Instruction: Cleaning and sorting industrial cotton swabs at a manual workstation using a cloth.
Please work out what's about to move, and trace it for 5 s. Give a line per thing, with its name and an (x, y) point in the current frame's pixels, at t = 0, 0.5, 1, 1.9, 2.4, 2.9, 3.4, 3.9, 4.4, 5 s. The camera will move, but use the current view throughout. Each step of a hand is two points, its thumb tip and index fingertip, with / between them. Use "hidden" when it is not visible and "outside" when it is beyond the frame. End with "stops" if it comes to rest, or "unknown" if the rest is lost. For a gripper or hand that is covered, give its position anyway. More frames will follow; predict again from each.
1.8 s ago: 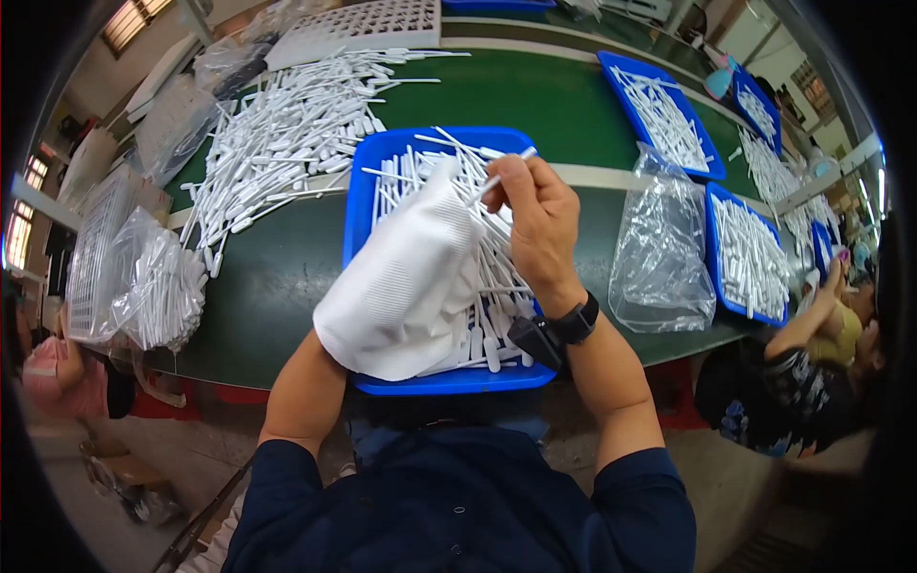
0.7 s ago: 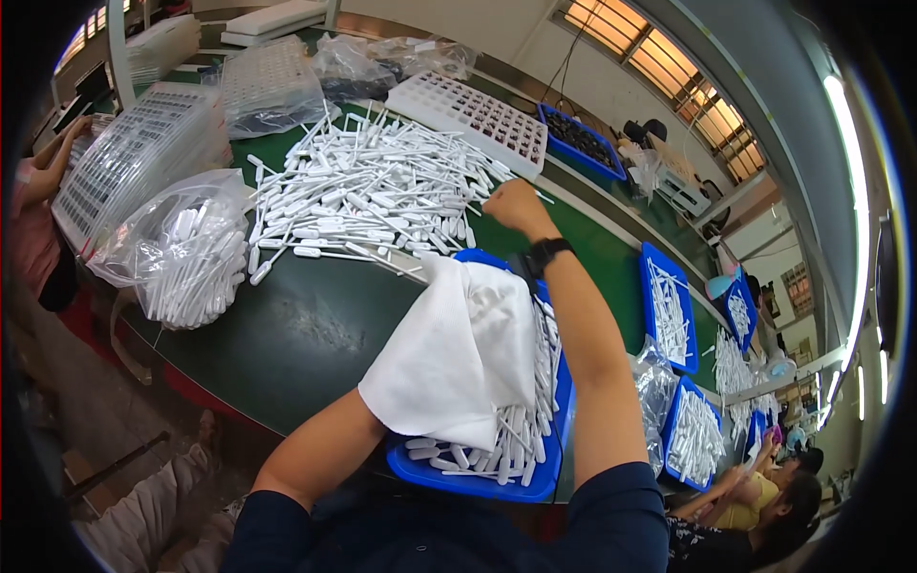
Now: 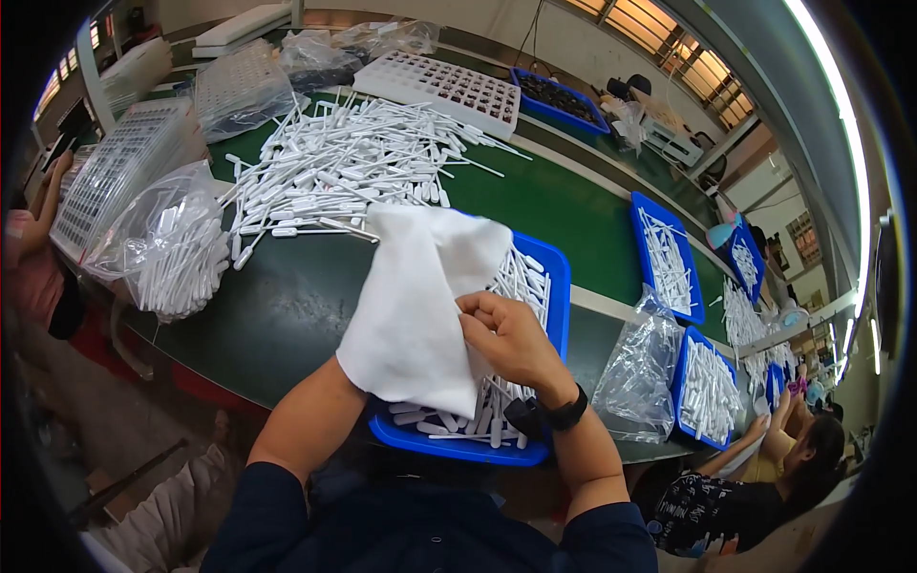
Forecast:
white cloth: (420, 304) (423, 325) (426, 320) (443, 338) (459, 337) (437, 331) (445, 333) (445, 346) stops
white swab stick: (461, 311) (490, 293) (491, 302) (540, 278) (536, 277) (534, 275) (534, 275) (543, 277) hidden hidden
left hand: (445, 307)/(445, 277) (477, 306)/(485, 295) (463, 310)/(458, 291) (493, 367)/(502, 332) (501, 381)/(530, 332) (481, 318)/(479, 307) (500, 368)/(502, 321) (490, 357)/(507, 339) (493, 364)/(505, 339) (498, 345)/(499, 333)
right hand: (463, 317)/(457, 310) (476, 304)/(481, 290) (481, 307)/(488, 295) (539, 264)/(515, 276) (548, 259)/(524, 271) (540, 261)/(515, 271) (547, 259)/(521, 272) (549, 256)/(527, 284) (468, 178)/(467, 177) (467, 174)/(463, 173)

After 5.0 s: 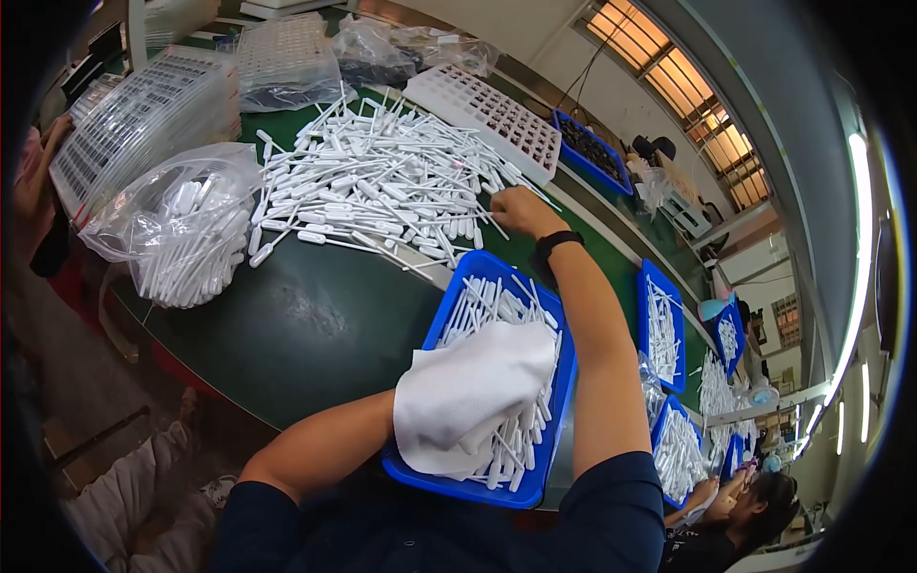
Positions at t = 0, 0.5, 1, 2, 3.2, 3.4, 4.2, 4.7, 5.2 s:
white cloth: (470, 395) (472, 397) (465, 391) (493, 392) (451, 380) (487, 386) (507, 393) (471, 381) (465, 378)
white swab stick: hidden (476, 208) (514, 237) (603, 329) (575, 236) (608, 290) (607, 313) (588, 313) (577, 316)
left hand: (523, 403)/(524, 392) (517, 428)/(531, 405) (507, 416)/(510, 394) (545, 407)/(532, 364) (498, 427)/(506, 403) (526, 421)/(525, 410) (531, 426)/(543, 384) (509, 413)/(512, 370) (514, 403)/(529, 365)
right hand: (498, 213)/(494, 210) (492, 216)/(486, 211) (533, 254)/(535, 249) (592, 349)/(577, 344) (571, 258)/(560, 254) (604, 309)/(590, 301) (594, 340)/(579, 334) (581, 352)/(563, 345) (573, 353)/(551, 347)

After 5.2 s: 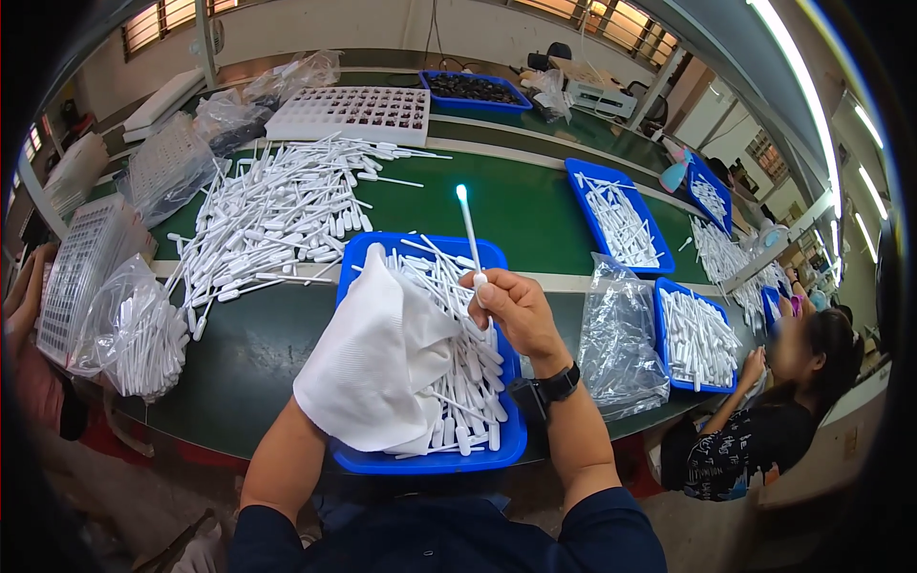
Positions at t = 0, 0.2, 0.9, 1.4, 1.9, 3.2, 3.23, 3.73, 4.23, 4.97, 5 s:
white cloth: (372, 355) (370, 358) (372, 360) (375, 360) (379, 367) (382, 371) (382, 371) (380, 370) (375, 369) (385, 371) (387, 369)
white swab stick: (471, 246) (417, 322) (407, 302) (443, 289) (450, 296) (459, 295) (458, 295) (451, 298) (445, 305) hidden hidden
white swab stick: (391, 180) (391, 180) (391, 180) (391, 180) (391, 180) (391, 180) (391, 180) (391, 180) (391, 180) (373, 175) (375, 171)
left hand: (436, 361)/(434, 318) (418, 364)/(417, 324) (410, 339)/(410, 315) (410, 353)/(422, 328) (442, 372)/(455, 325) (456, 342)/(449, 324) (455, 344)/(449, 326) (449, 353)/(449, 330) (435, 370)/(437, 345) (416, 362)/(431, 331) (416, 364)/(432, 332)
right hand: (482, 285)/(463, 289) (432, 334)/(424, 346) (420, 335)/(409, 327) (438, 318)/(430, 317) (455, 289)/(436, 298) (470, 276)/(455, 291) (470, 276)/(454, 291) (472, 269)/(459, 285) (455, 281)/(444, 297) (385, 176)/(385, 173) (385, 175)/(386, 172)

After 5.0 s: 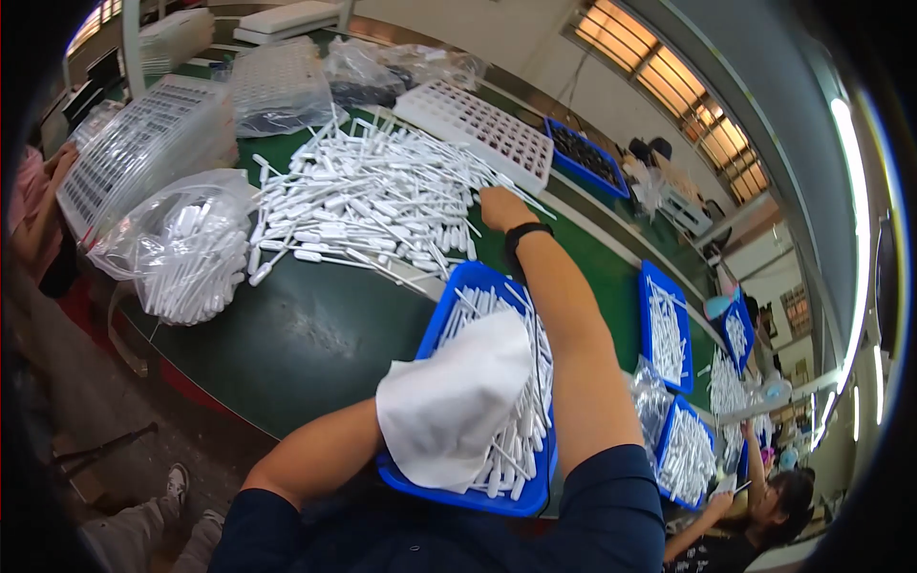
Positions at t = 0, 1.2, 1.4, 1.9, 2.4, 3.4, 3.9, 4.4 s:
white cloth: (453, 400) (443, 395) (441, 386) (447, 384) (443, 396) (468, 404) (474, 406) (457, 399)
white swab stick: (479, 199) (507, 325) (501, 374) (517, 379) (506, 344) (572, 374) (569, 379) (560, 374)
left hand: (482, 404)/(509, 382) (468, 402)/(479, 384) (471, 382)/(482, 363) (473, 410)/(478, 376) (483, 405)/(491, 383) (522, 424)/(534, 392) (537, 409)/(551, 385) (516, 401)/(528, 389)
right hand: (486, 206)/(486, 203) (499, 380)/(488, 376) (483, 394)/(478, 386) (501, 384)/(497, 383) (506, 384)/(502, 384) (565, 361)/(542, 361) (553, 365)/(537, 371) (563, 355)/(546, 363)

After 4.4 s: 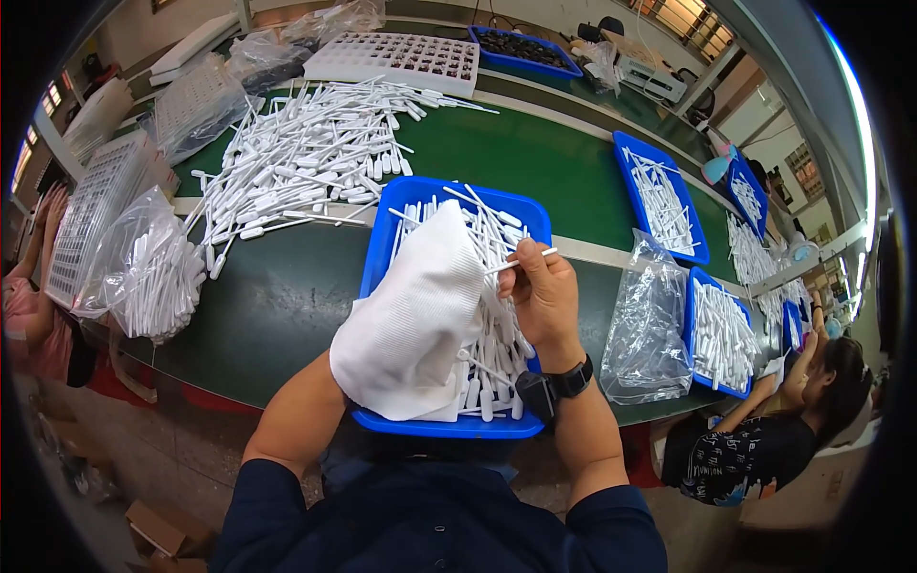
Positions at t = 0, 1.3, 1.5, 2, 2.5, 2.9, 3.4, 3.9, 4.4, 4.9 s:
white cloth: (410, 318) (413, 322) (412, 321) (397, 320) (372, 292) (385, 289) (392, 292) (394, 296) (420, 315) (413, 314)
white swab stick: hidden (412, 159) (429, 148) (398, 219) (415, 275) (421, 270) (444, 255) (468, 240) (492, 224) (494, 237)
left hand: (479, 306)/(488, 289) (473, 314)/(477, 283) (467, 320)/(471, 287) (448, 333)/(448, 300) (413, 253)/(405, 221) (430, 274)/(429, 234) (429, 288)/(428, 269) (420, 292)/(417, 261) (540, 269)/(538, 255) (494, 239)/(494, 242)
right hand: (526, 243)/(511, 257) (418, 178)/(433, 173) (447, 160)/(462, 155) (452, 255)/(441, 261) (431, 284)/(427, 299) (432, 287)/(427, 299) (437, 274)/(427, 283) (432, 280)/(419, 268) (486, 232)/(466, 226) (504, 227)/(482, 239)

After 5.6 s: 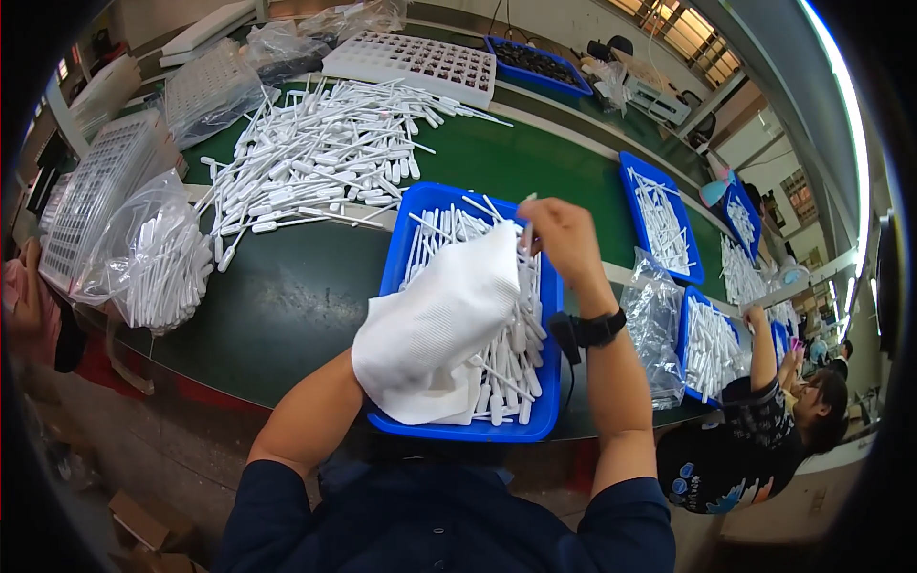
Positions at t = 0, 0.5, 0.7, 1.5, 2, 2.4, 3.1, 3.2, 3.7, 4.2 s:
white cloth: (434, 327) (423, 321) (432, 328) (442, 318) (430, 317) (430, 313) (430, 314) (428, 315) (435, 316) (414, 315)
white swab stick: hidden hidden (424, 167) (526, 220) (517, 224) (525, 222) (552, 226) (555, 228) (611, 189) hidden
left hand: (516, 277)/(520, 259) (446, 306)/(464, 302) (442, 322)/(462, 322) (495, 292)/(494, 243) (494, 314)/(499, 228) (494, 315)/(497, 226) (494, 317)/(495, 230) (492, 315)/(491, 229) (507, 311)/(500, 230) (466, 294)/(464, 249)
right hand: (538, 196)/(527, 210) (417, 171)/(433, 169) (427, 179)/(438, 179) (529, 259)/(521, 260) (525, 267)/(514, 262) (527, 268)/(517, 260) (549, 268)/(531, 262) (549, 269)/(531, 261) (604, 223)/(591, 216) (598, 175)/(599, 169)

